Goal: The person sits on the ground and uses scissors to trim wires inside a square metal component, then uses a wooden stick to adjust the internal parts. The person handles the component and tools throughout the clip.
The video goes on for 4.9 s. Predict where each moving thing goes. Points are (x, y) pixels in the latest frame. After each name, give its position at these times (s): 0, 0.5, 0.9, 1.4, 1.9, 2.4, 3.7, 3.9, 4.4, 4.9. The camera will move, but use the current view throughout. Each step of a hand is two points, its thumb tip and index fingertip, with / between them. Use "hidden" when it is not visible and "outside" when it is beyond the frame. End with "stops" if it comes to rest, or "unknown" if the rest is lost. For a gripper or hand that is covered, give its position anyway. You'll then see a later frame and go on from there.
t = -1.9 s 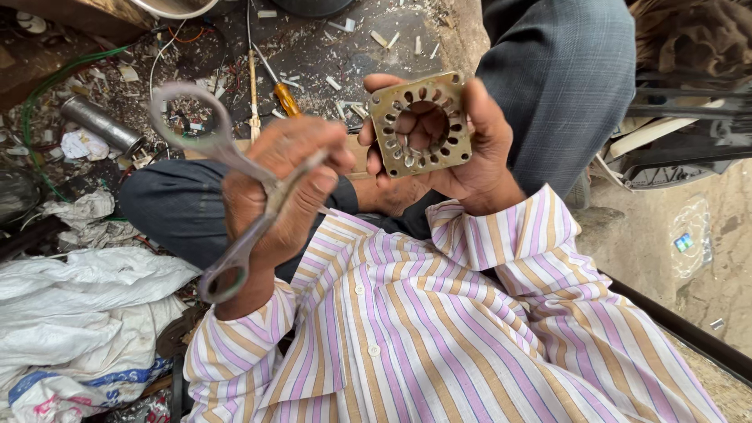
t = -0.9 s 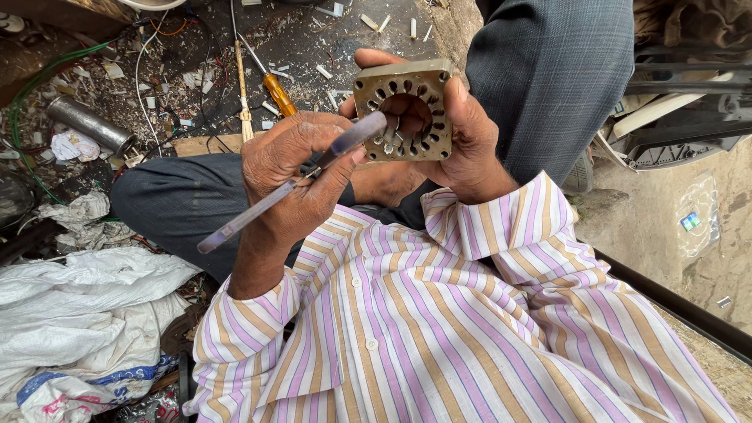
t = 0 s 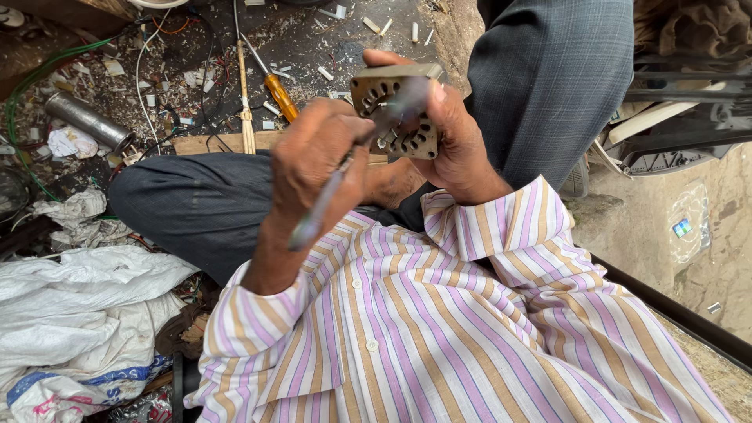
grey-handled scissors: (349, 159) (310, 167) (333, 168) (346, 173) (345, 138) (316, 148) (336, 181) (333, 184) (340, 182) (383, 170)
square metal stator core: (397, 112) (405, 104) (409, 100) (407, 101) (395, 111) (367, 120) (423, 106) (423, 102) (422, 102) (413, 103)
left hand: (368, 124)/(362, 123) (333, 141)/(339, 120) (366, 153)/(366, 137) (371, 152)/(374, 134) (397, 159)/(370, 92) (387, 156)/(342, 107) (375, 152)/(367, 143) (370, 153)/(363, 144) (380, 155)/(370, 147) (387, 152)/(386, 142)
right hand: (438, 88)/(380, 64) (451, 73)/(391, 55) (457, 68)/(399, 56) (458, 61)/(388, 59) (437, 93)/(382, 67) (433, 81)/(395, 63) (489, 80)/(395, 69) (495, 75)/(396, 71) (492, 78)/(400, 70) (475, 89)/(405, 86)

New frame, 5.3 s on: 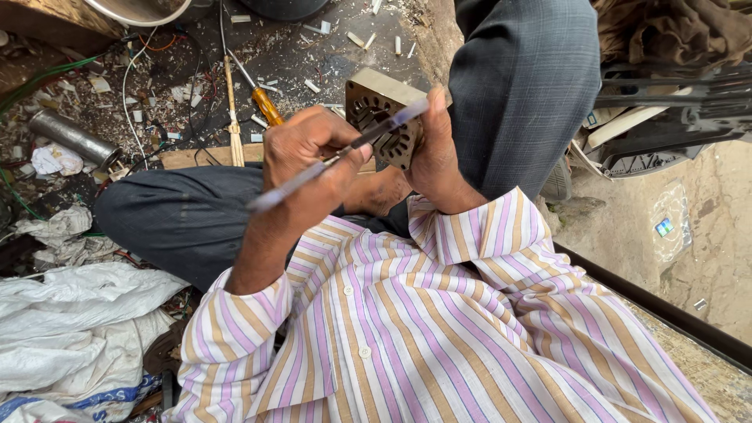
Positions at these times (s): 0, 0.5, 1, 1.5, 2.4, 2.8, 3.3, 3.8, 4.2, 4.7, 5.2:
grey-handled scissors: (338, 155) (295, 166) (314, 178) (364, 165) (334, 130) (293, 125) (267, 136) (297, 158) (298, 192) (310, 193) (313, 194)
square metal stator core: (385, 118) (388, 114) (391, 110) (385, 110) (365, 115) (343, 119) (318, 119) (389, 129) (392, 137) (390, 135) (396, 135)
left hand: (361, 144)/(355, 148) (335, 152)/(327, 156) (353, 155)/(344, 150) (385, 159)/(354, 156) (395, 171)/(334, 96) (371, 156)/(311, 92) (335, 171)/(282, 94) (309, 163)/(322, 119) (341, 177)/(333, 158) (344, 174)/(341, 160) (347, 177)/(343, 163)
right hand: (442, 102)/(385, 100) (417, 85)/(372, 89) (424, 81)/(370, 91) (408, 92)/(374, 100) (392, 89)/(352, 100) (384, 106)/(345, 101) (356, 130)/(350, 114) (440, 63)/(350, 105) (448, 73)/(357, 106) (447, 80)/(361, 108) (448, 87)/(363, 112)

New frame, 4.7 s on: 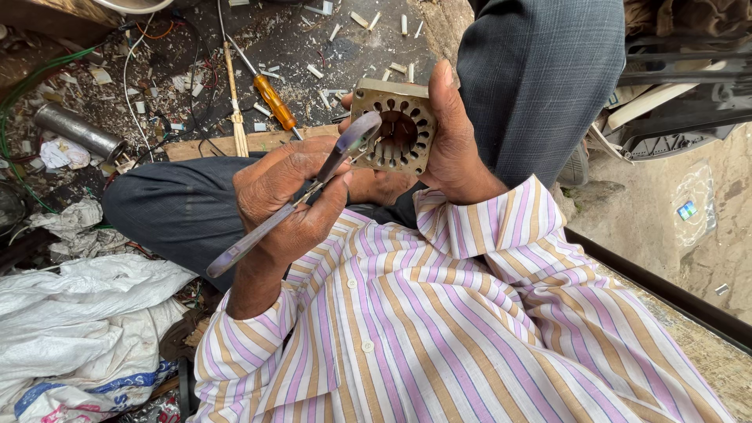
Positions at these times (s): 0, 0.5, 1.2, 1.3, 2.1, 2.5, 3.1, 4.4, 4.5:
grey-handled scissors: (310, 193) (313, 194) (333, 181) (342, 180) (301, 175) (326, 172) (334, 166) (306, 147) (313, 150)
square metal stator core: (394, 128) (400, 129) (389, 132) (391, 129) (390, 120) (388, 119) (386, 119) (382, 133) (378, 133)
left hand: (346, 171)/(341, 157) (348, 175)/(344, 161) (352, 166)/(349, 154) (360, 168)/(356, 152) (338, 150)/(328, 145) (352, 144)/(349, 138) (352, 145)/(354, 138) (348, 138)/(345, 130) (350, 134)/(350, 132)
right hand: (454, 68)/(363, 100) (456, 76)/(366, 104) (433, 104)/(364, 102) (433, 96)/(363, 103) (434, 63)/(366, 88) (423, 61)/(374, 85) (422, 60)/(369, 94) (413, 74)/(369, 111) (412, 79)/(368, 113)

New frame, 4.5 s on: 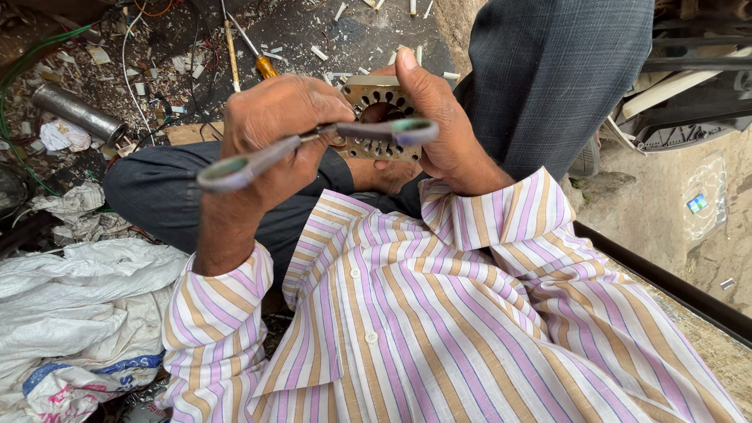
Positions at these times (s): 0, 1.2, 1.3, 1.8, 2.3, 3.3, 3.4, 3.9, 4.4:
grey-handled scissors: (313, 135) (326, 133) (246, 112) (349, 158) (303, 317) (302, 192) (306, 194) (312, 193) (323, 187)
square metal stator core: (381, 119) (380, 134) (386, 136) (373, 130) (407, 97) (396, 117) (392, 117) stops
left hand: (351, 119)/(350, 117) (350, 140)/(350, 135) (316, 118)/(310, 111) (395, 173)/(358, 109) (265, 259)/(297, 201) (349, 154)/(346, 142) (359, 162)/(350, 148) stops
right hand: (417, 60)/(370, 98) (402, 69)/(355, 119) (407, 61)/(361, 113) (408, 64)/(350, 91) (450, 50)/(373, 58) (441, 71)/(358, 74) (435, 75)/(355, 81) (436, 85)/(358, 82) (433, 77)/(354, 81)

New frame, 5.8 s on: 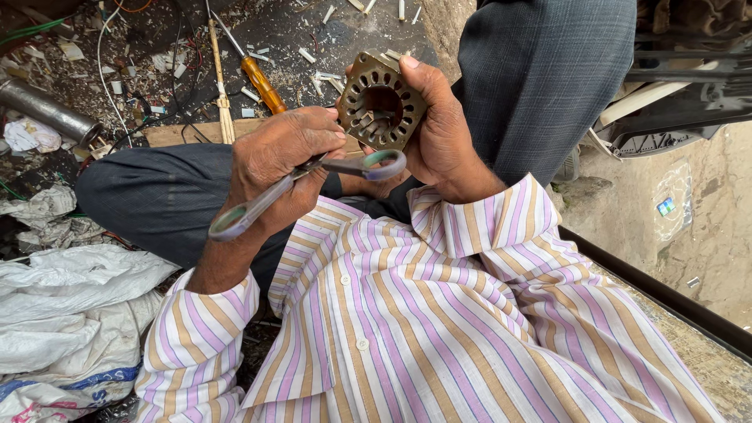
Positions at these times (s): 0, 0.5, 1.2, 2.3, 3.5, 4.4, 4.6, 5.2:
grey-handled scissors: (305, 169) (322, 161) (302, 140) (269, 106) (300, 160) (318, 147) (304, 135) (286, 159)
square metal stator core: (380, 106) (392, 104) (391, 101) (386, 109) (396, 101) (398, 95) (396, 92) (397, 82)
left hand: (345, 154)/(338, 139) (363, 142)/(356, 130) (354, 133)/(347, 121) (326, 114)/(322, 118) (352, 142)/(341, 129) (366, 111)/(357, 102) (354, 113)/(344, 114) (349, 141)/(333, 122)
right hand: (415, 60)/(359, 71) (429, 58)/(365, 75) (428, 64)/(362, 65) (423, 68)/(363, 67) (455, 71)/(368, 61) (451, 74)/(375, 53) (447, 78)/(380, 54) (450, 51)/(376, 43)

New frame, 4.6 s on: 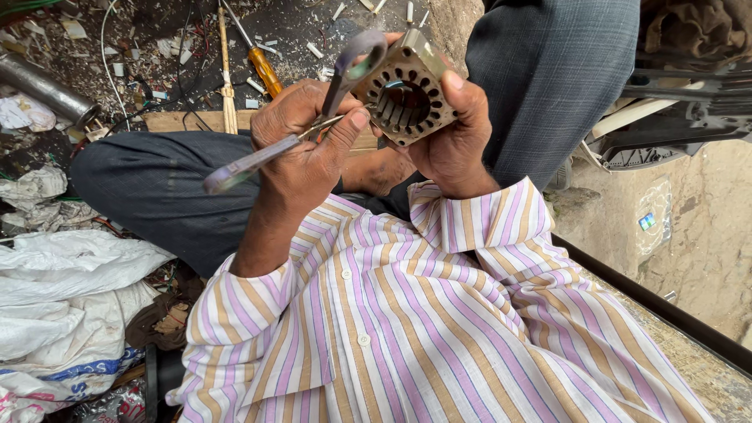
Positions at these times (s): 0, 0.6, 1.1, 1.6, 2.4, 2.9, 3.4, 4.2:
grey-handled scissors: (315, 129) (296, 152) (366, 172) (334, 156) (362, 176) (375, 168) (182, 126) (296, 79)
square metal stator core: (405, 92) (406, 82) (400, 81) (400, 82) (403, 88) (390, 92) (426, 74) (302, 123)
left hand: (365, 110)/(354, 110) (360, 136)/(345, 117) (397, 144)/(383, 133) (374, 138)/(365, 139) (396, 148)/(385, 142) (394, 129)/(381, 134) (235, 109)/(230, 115) (333, 161)/(287, 66)
right hand: (456, 80)/(391, 54) (459, 54)/(388, 43) (449, 66)/(390, 35) (455, 51)/(391, 36) (459, 74)/(390, 46) (427, 80)/(367, 56) (490, 50)/(408, 36) (386, 91)/(362, 66)

